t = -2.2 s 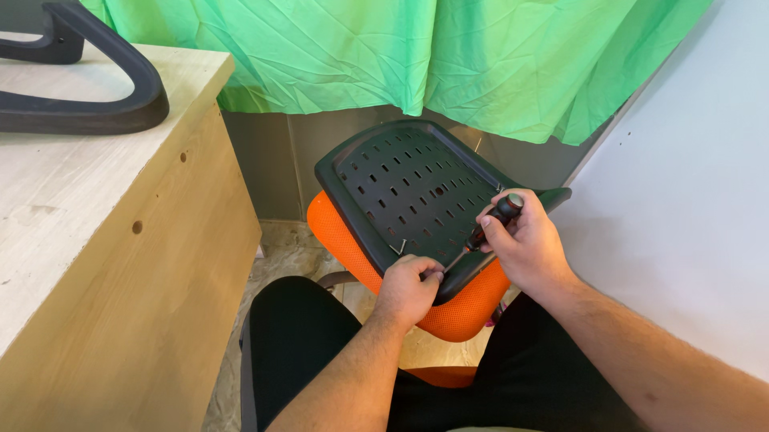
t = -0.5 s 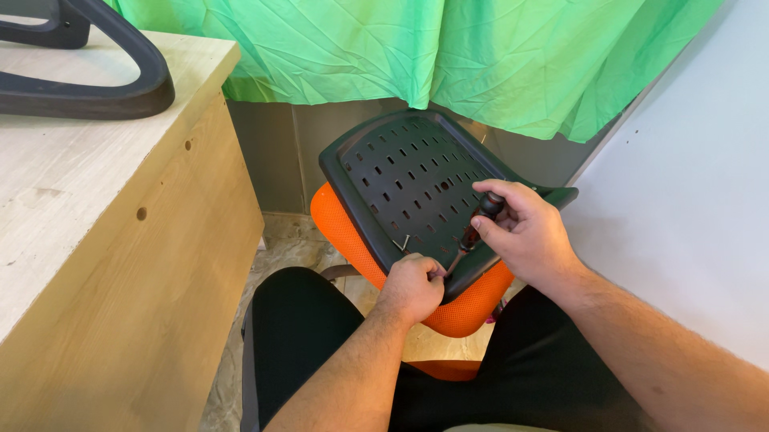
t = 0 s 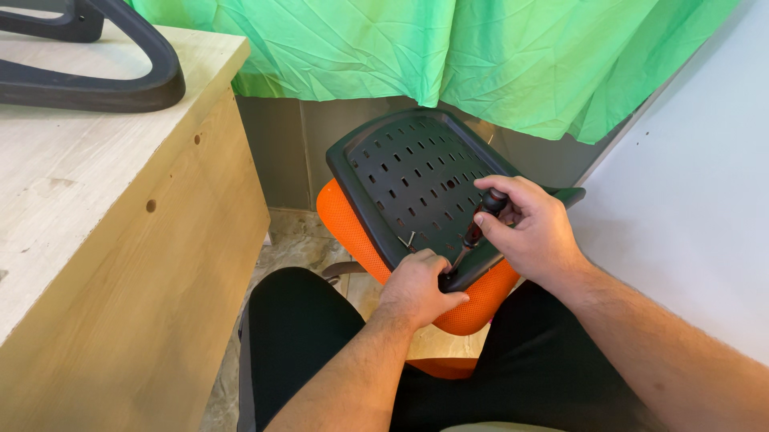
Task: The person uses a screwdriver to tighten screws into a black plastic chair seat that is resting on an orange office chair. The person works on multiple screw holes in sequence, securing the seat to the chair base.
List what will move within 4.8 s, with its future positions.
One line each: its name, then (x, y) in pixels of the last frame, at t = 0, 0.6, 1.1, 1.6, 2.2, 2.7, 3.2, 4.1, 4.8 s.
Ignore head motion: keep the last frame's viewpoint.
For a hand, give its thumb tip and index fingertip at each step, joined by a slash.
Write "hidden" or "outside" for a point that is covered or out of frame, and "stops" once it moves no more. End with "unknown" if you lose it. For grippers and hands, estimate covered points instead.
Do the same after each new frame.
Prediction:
red and black screwdriver: (475, 230) (475, 232) (486, 228) (496, 217) (496, 219) (499, 223) (499, 215) (502, 217) (495, 218)
left hand: (465, 302)/(447, 271) (464, 297)/(446, 271) (475, 298)/(454, 273) (498, 233)/(496, 217) (504, 232)/(498, 218) (510, 243)/(495, 231) (505, 230)/(500, 221) (504, 237)/(502, 222) (497, 239)/(486, 222)
right hand: (480, 219)/(477, 186) (486, 226)/(474, 187) (490, 215)/(490, 183) (511, 209)/(501, 172) (517, 200)/(500, 176) (508, 201)/(497, 180) (522, 198)/(505, 175) (517, 194)/(507, 178) (507, 194)/(495, 175)

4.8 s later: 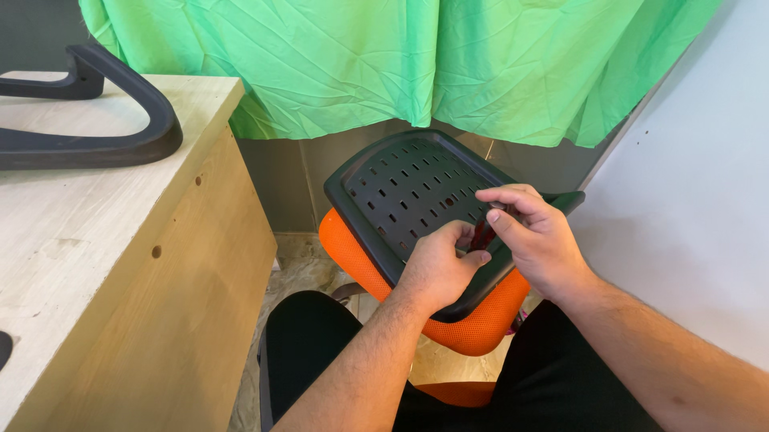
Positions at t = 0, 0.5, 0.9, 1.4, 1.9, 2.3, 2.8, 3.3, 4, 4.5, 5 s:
left hand: (487, 256)/(476, 239) (478, 249)/(477, 237) (479, 249)/(475, 234) (484, 251)/(475, 236) (483, 249)/(475, 233) (485, 252)/(471, 236) (485, 253)/(474, 237) (483, 243)/(482, 229) (488, 258)/(472, 239) (452, 294)/(451, 287) (450, 291)/(454, 282)
right hand: (492, 212)/(478, 194) (497, 210)/(476, 197) (485, 215)/(473, 197) (492, 210)/(480, 189) (492, 207)/(477, 191) (490, 207)/(477, 190) (493, 207)/(475, 194) (502, 204)/(483, 189) (489, 207)/(474, 195) (500, 203)/(487, 180) (492, 203)/(478, 187)

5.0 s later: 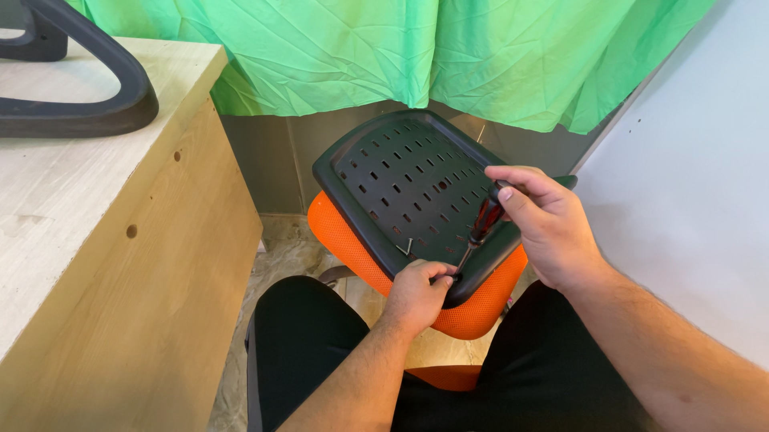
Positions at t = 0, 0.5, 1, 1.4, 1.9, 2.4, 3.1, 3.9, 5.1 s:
left hand: (450, 280)/(454, 271) (453, 281)/(452, 275) (453, 282)/(453, 276) (453, 281)/(453, 275) (454, 280)/(453, 273) (456, 278)/(454, 274) (486, 239)/(479, 222) (490, 222)/(484, 211) (491, 234)/(480, 220)

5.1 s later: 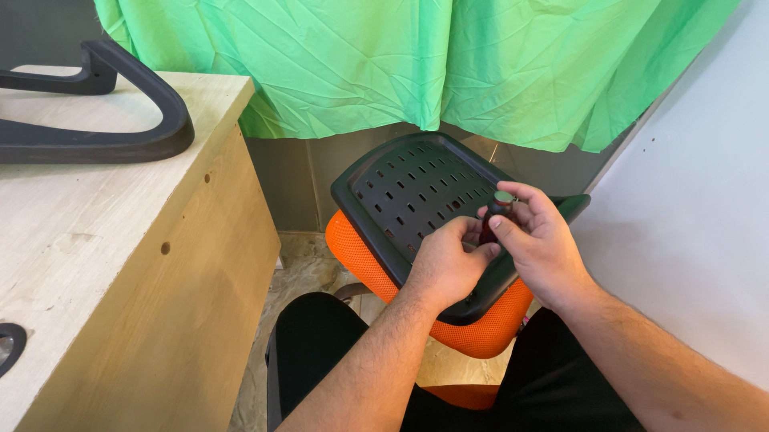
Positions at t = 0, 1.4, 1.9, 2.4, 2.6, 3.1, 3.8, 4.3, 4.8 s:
left hand: (495, 250)/(485, 237) (499, 251)/(489, 237) (495, 250)/(490, 237) (478, 285)/(477, 271) (467, 293)/(470, 289) stops
right hand: (499, 220)/(497, 190) (507, 213)/(502, 186) (510, 208)/(501, 186) (518, 207)/(503, 185) (504, 214)/(496, 195) (522, 214)/(506, 187) (515, 209)/(498, 189) (510, 208)/(500, 182) (500, 212)/(495, 187)

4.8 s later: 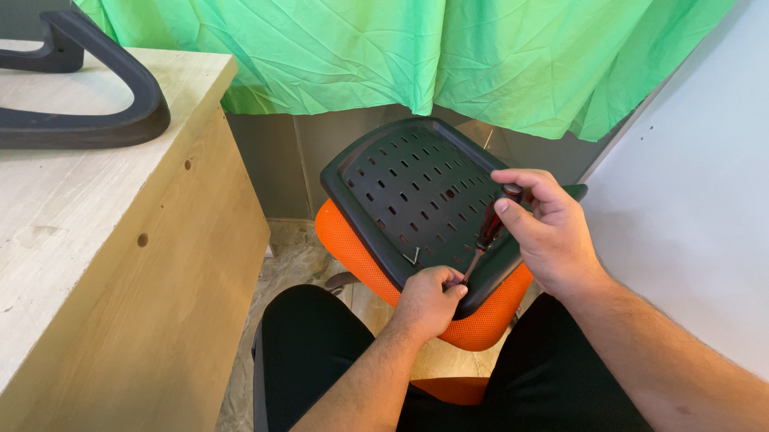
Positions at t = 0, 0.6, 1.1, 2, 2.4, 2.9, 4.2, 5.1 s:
left hand: (464, 288)/(462, 281) (464, 287)/(461, 280) (463, 288)/(463, 278) (464, 287)/(462, 280) (463, 287)/(464, 278) (464, 287)/(460, 280) (466, 289)/(460, 283) (497, 243)/(487, 227)

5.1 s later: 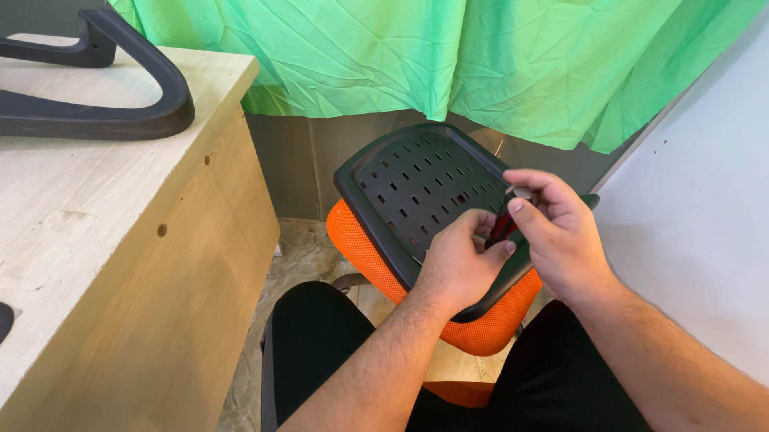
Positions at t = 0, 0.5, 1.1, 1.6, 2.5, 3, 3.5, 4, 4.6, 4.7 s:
left hand: (509, 247)/(499, 231) (509, 241)/(501, 230) (504, 247)/(496, 231) (504, 243)/(499, 233) (505, 247)/(498, 237) (503, 243)/(500, 232) (507, 248)/(498, 236) (481, 286)/(479, 275) (477, 292)/(475, 284) (476, 292)/(470, 283)
right hand: (515, 202)/(508, 178) (518, 199)/(510, 177) (509, 218)/(513, 174) (514, 214)/(512, 179) (511, 213)/(508, 180) (523, 210)/(517, 175) (514, 207)/(520, 172) (529, 203)/(518, 173) (520, 204)/(523, 166) (528, 208)/(523, 171)

